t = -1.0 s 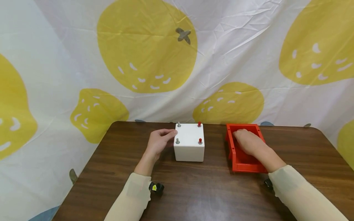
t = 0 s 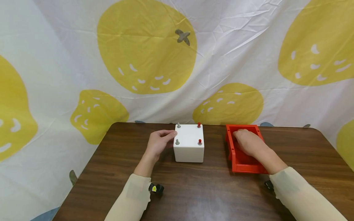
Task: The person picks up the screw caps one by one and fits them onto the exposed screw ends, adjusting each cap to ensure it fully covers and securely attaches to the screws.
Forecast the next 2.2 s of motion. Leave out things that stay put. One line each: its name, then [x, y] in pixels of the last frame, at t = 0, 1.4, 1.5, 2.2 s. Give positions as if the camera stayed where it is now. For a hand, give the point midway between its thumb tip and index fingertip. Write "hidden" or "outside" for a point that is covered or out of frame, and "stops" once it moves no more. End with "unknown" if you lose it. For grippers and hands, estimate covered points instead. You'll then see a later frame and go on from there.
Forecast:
small red screw cap: hidden [229, 129] [228, 129] [220, 128]
right hand: [235, 140] [228, 131] [227, 131] [218, 130]

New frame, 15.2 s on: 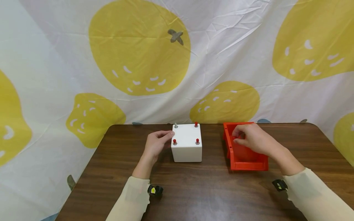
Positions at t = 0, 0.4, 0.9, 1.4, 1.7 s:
small red screw cap: [235, 138] [232, 135] [229, 133] [224, 129] [220, 126]
right hand: [233, 139] [230, 136] [227, 134] [222, 130] [219, 127]

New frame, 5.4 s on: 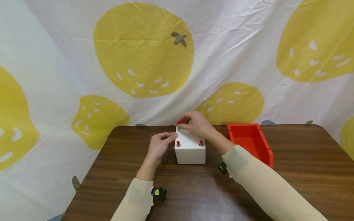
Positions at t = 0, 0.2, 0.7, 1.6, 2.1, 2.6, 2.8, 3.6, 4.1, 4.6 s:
right hand: [180, 124] [180, 124] [181, 125] [181, 126] [181, 126] [181, 126] [180, 126] [181, 127] [184, 124] [190, 123]

